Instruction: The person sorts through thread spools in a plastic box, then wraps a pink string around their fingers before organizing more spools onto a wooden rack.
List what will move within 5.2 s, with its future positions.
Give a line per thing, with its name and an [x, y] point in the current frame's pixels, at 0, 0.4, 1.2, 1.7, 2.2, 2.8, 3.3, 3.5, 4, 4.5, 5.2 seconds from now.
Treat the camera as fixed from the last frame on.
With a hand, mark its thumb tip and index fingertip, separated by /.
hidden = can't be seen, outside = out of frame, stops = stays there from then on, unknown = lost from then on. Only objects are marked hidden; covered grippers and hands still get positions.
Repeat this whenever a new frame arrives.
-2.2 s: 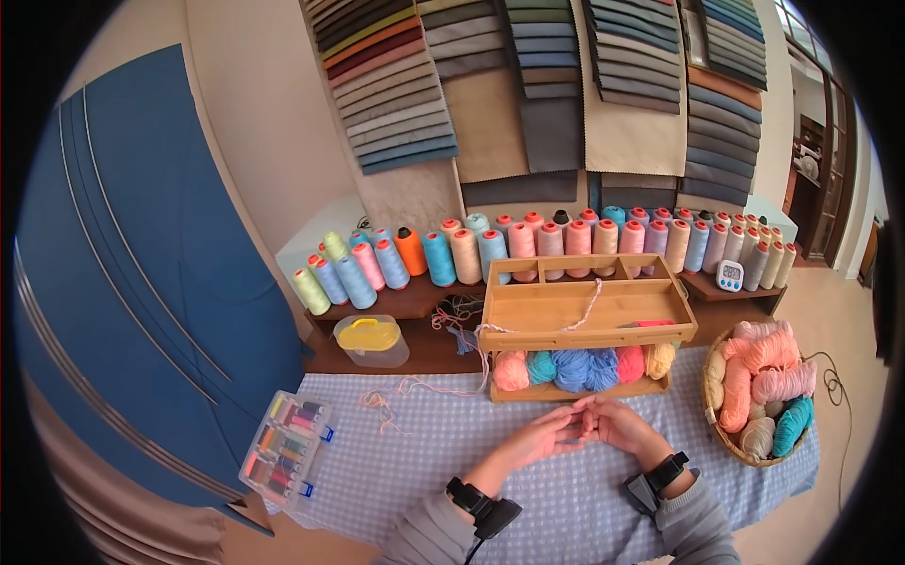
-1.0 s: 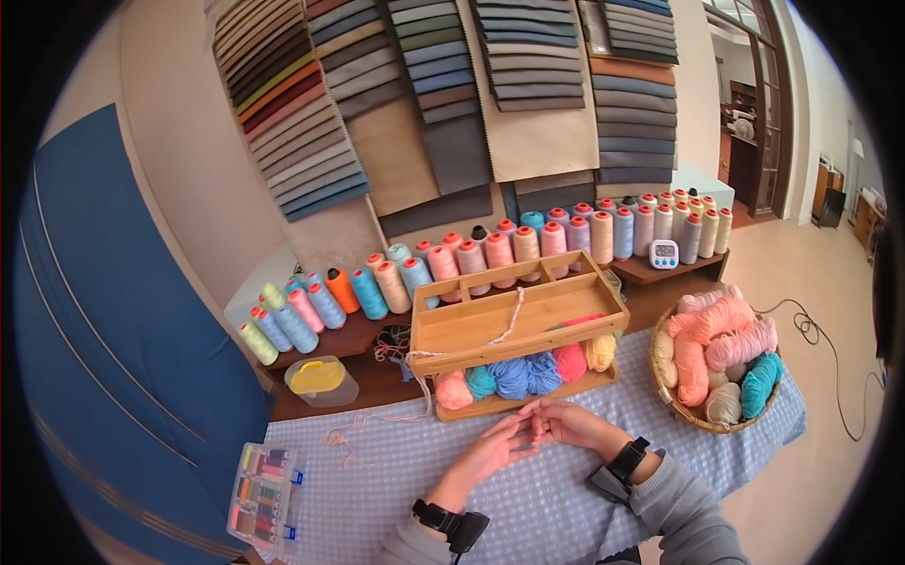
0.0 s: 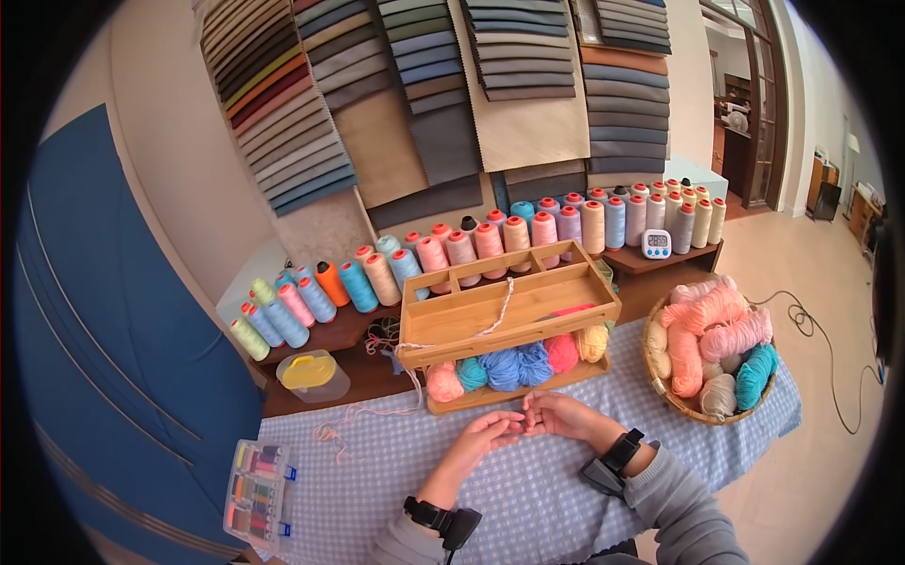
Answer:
light blue thread spool: [286, 323] [286, 323] [286, 323] [286, 323] [286, 323] [295, 327] [369, 259] [415, 255] [425, 279] stops
left hand: [506, 421]/[519, 417] [510, 426]/[518, 417] [498, 418]/[509, 407] [372, 349]/[376, 337] [267, 344]/[254, 315] [292, 333]/[280, 312] [356, 265]/[331, 251] [407, 264]/[384, 245] [428, 283]/[414, 271] [305, 289]/[299, 281] [275, 340]/[257, 305]

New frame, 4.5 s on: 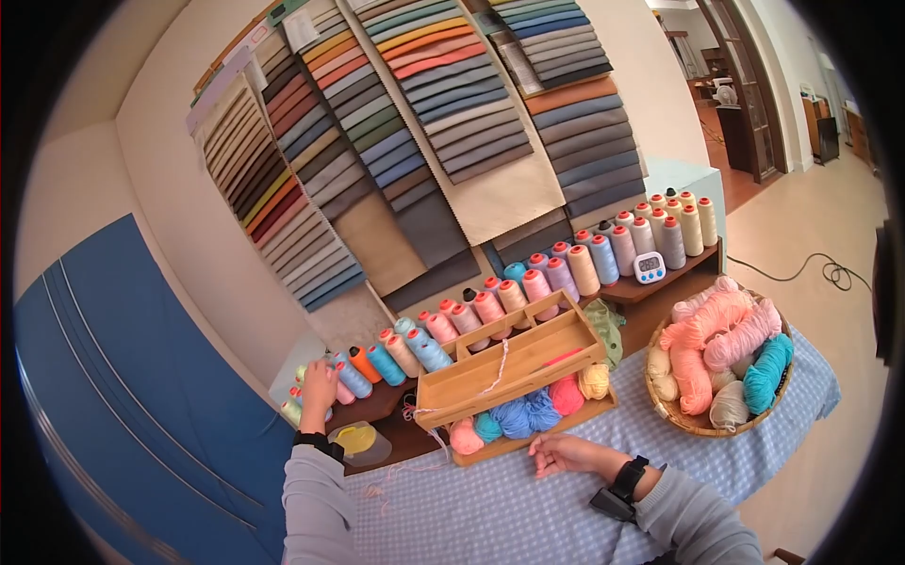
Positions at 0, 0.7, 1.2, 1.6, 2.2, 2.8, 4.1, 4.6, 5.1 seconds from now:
periwinkle blue thread spool: [307, 404] [307, 404] [312, 404] [319, 405] [432, 316] [473, 343] stops
pale green thread spool: [291, 414] [291, 414] [291, 414] [291, 414] [291, 414] [291, 414] [291, 414] [304, 404] [487, 305]
left hand: [337, 372]/[332, 366] [321, 415]/[302, 388] [314, 416]/[307, 391] [314, 405]/[315, 387] [411, 328]/[409, 301] [460, 347]/[468, 326] [295, 420]/[283, 399] [294, 405]/[288, 383] [471, 315]/[462, 282]

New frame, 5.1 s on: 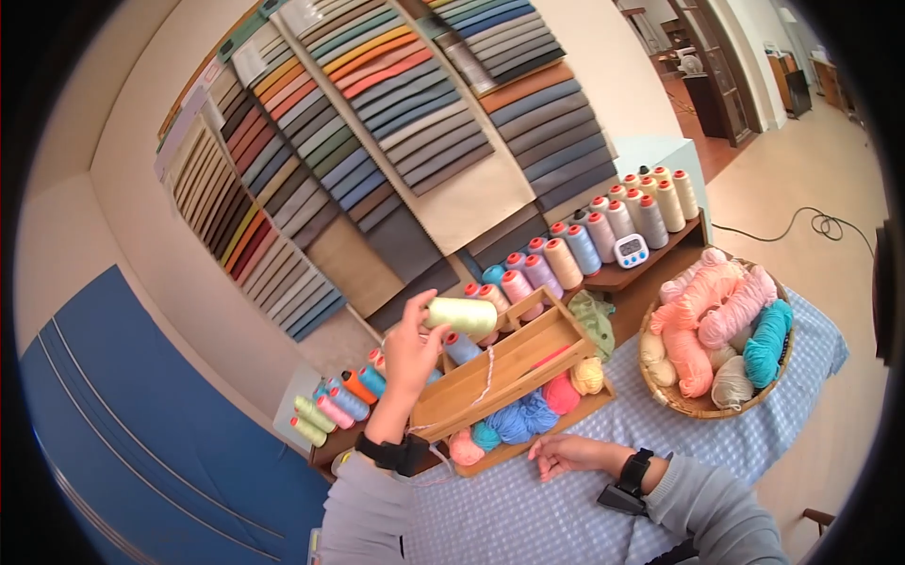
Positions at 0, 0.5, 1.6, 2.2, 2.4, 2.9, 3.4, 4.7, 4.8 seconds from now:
pale green thread spool: [461, 316] [485, 330] stops
pink thread spool: [335, 412] [335, 412] [335, 412] [335, 412] [342, 417] [340, 424] [383, 351] hidden hidden
light blue thread spool: [349, 404] [349, 404] [349, 404] [349, 404] [349, 405] [338, 399] [382, 318] [538, 311] [542, 314]
left hand: [447, 329]/[432, 297] [476, 337]/[477, 315] [314, 432]/[305, 411] [337, 415]/[331, 392] [339, 412]/[333, 396] [336, 411]/[327, 401] [373, 334]/[351, 321] [538, 299]/[519, 287] [545, 306]/[528, 292]

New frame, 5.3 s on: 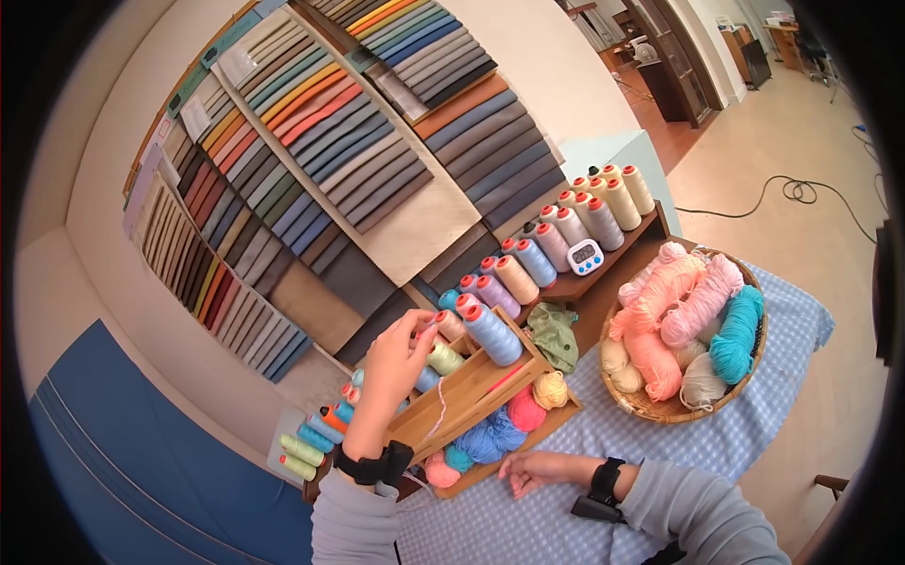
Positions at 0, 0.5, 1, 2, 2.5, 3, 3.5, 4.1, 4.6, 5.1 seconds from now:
pink braided yarn string: [430, 434] [439, 401] [395, 393] [327, 469] [400, 473] stops
left hand: [438, 332]/[433, 324] [447, 409]/[432, 408] [391, 358]/[398, 364] [309, 451]/[315, 452] [326, 475]/[326, 473] [312, 463]/[304, 451] [291, 472]/[277, 456] [286, 461]/[279, 454] [285, 454]/[276, 443] [285, 454]/[281, 448]

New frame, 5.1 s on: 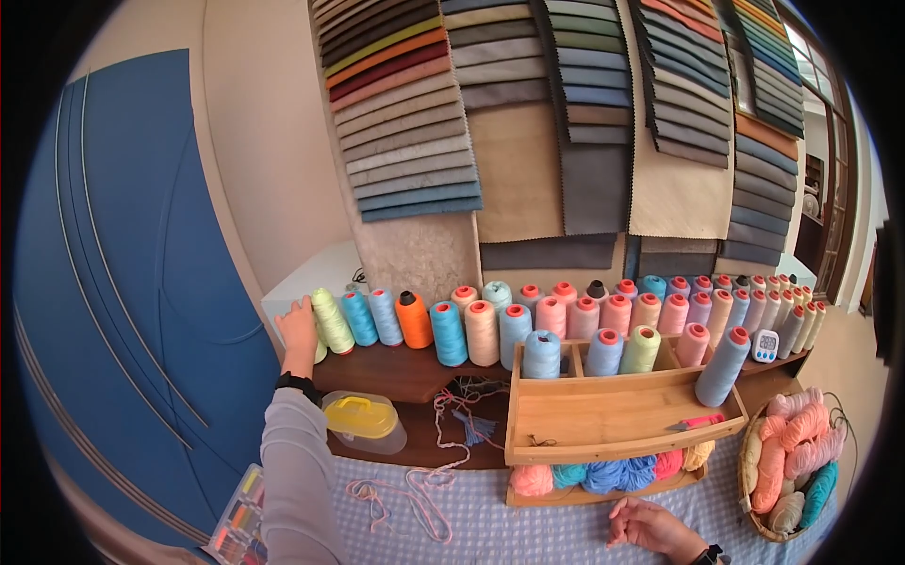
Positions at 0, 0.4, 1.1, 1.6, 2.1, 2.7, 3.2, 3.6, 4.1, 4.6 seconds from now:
pale green thread spool: [317, 346] [308, 349] [289, 350] [592, 392] [689, 380] [655, 378] stops
pale green thread spool: hidden [314, 330] [310, 319] [603, 355] [699, 378] [692, 373] stops
turquoise thread spool: [359, 318] [359, 318] [359, 318] [359, 318] [359, 318] [359, 318] [359, 318] [359, 318] [359, 318] [367, 335]
left hand: [305, 315]/[306, 304] [303, 330]/[297, 322] [291, 312]/[281, 300] [604, 346]/[602, 328] [721, 364]/[728, 347] [693, 345]/[713, 301] [387, 273]/[388, 243] [340, 341]/[341, 303] [375, 332]/[376, 289] [375, 338]/[379, 308]

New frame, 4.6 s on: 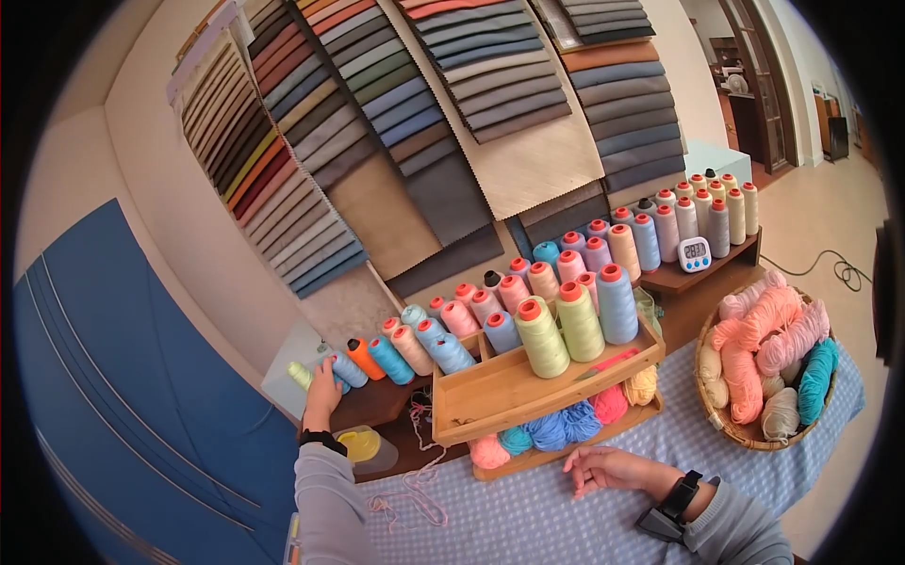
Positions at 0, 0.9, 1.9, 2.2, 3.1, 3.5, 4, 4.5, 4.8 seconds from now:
sky blue thread spool: [345, 369] [355, 356] [504, 354] stops
turquoise thread spool: [338, 383] [339, 381] [484, 377] [482, 376] [479, 379] [460, 374] [460, 362] stops
left hand: [340, 383]/[334, 360] [344, 354]/[323, 332] [488, 359]/[487, 311] [471, 365]/[470, 306] [472, 358]/[462, 308] [467, 386]/[428, 317] [494, 378]/[423, 324] [470, 382]/[413, 341] [355, 344]/[354, 337]

